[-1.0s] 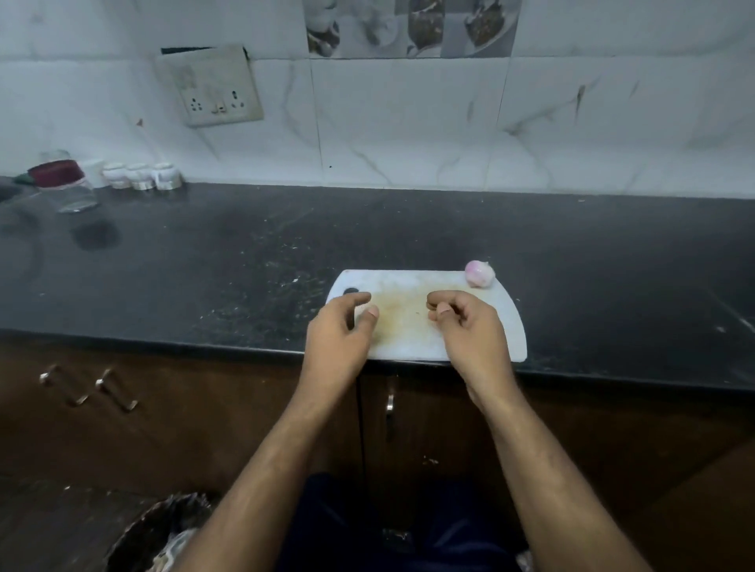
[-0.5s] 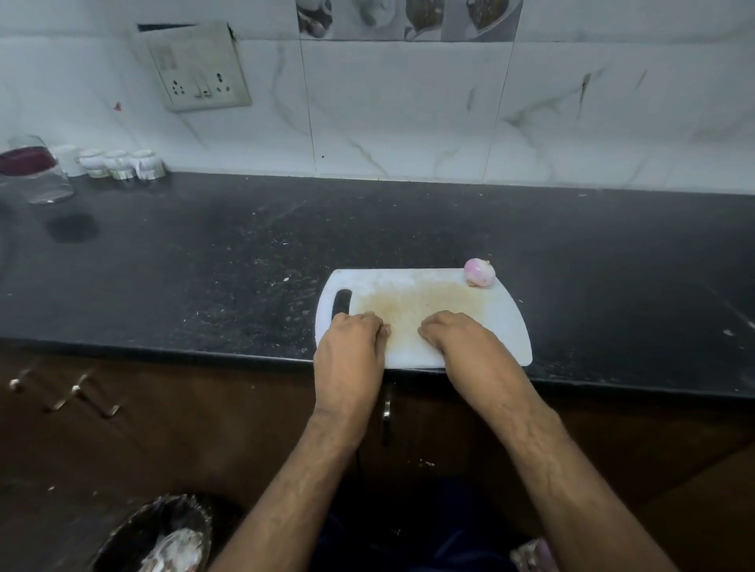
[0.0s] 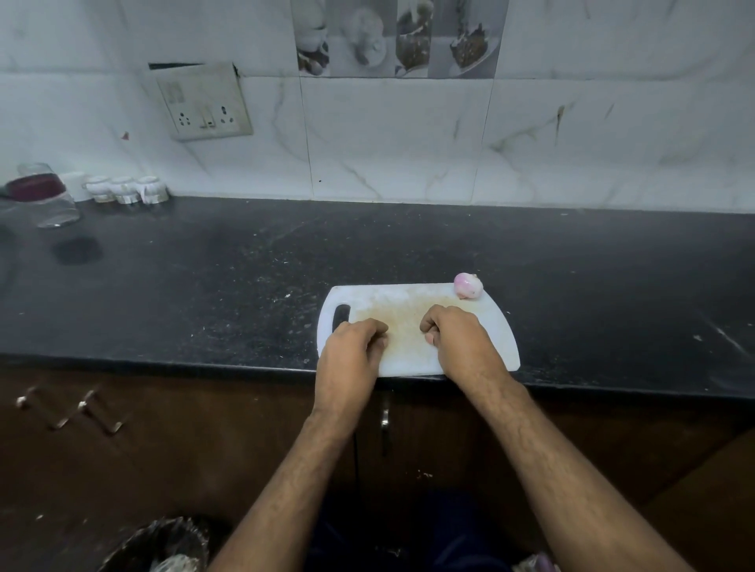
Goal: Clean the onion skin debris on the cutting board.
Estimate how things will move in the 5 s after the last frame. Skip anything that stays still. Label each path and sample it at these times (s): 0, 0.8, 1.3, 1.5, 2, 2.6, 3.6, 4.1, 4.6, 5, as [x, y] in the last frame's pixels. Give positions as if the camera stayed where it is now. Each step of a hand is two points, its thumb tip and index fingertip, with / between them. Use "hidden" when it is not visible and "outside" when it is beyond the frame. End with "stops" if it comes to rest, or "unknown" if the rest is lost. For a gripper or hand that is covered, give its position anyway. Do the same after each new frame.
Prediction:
onion skin scraps: hidden hidden hidden [446, 318] [445, 328] [433, 329] [94, 520] hidden hidden hidden
left hand: [381, 332]/[383, 323] [412, 330]/[410, 332] [410, 334]/[410, 335] [427, 331]/[422, 319] [427, 322]/[423, 330] [429, 320]/[420, 333] [62, 536]/[68, 537] [52, 519]/[52, 516] [122, 465]/[116, 449] [239, 419]/[231, 399]
right hand: [439, 336]/[424, 329] [433, 331]/[432, 322] [438, 326]/[444, 339] [451, 312]/[451, 333] [445, 327]/[448, 326] [444, 323]/[443, 334] [102, 514]/[94, 515] [106, 481]/[103, 486] [153, 466]/[152, 450] [287, 421]/[284, 396]

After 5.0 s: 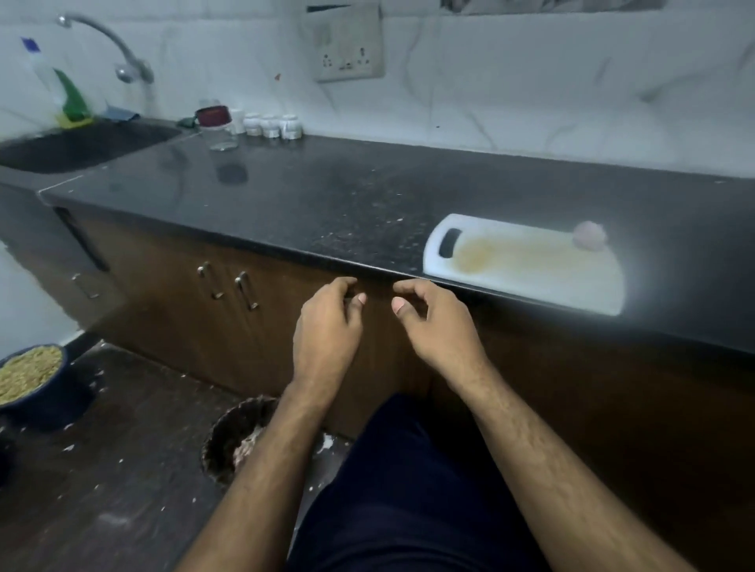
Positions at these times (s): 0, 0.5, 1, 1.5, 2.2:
peeled pink onion: [590, 236] [590, 236] [590, 236] [586, 234] [523, 257]
left hand: [358, 292]/[352, 279] [456, 265]/[450, 244] [515, 232]/[504, 215] [540, 232]/[521, 208] [511, 250]/[494, 224]
right hand: [397, 298]/[395, 283] [519, 271]/[515, 257] [551, 245]/[545, 237] [592, 224]/[604, 211] [522, 250]/[531, 231]

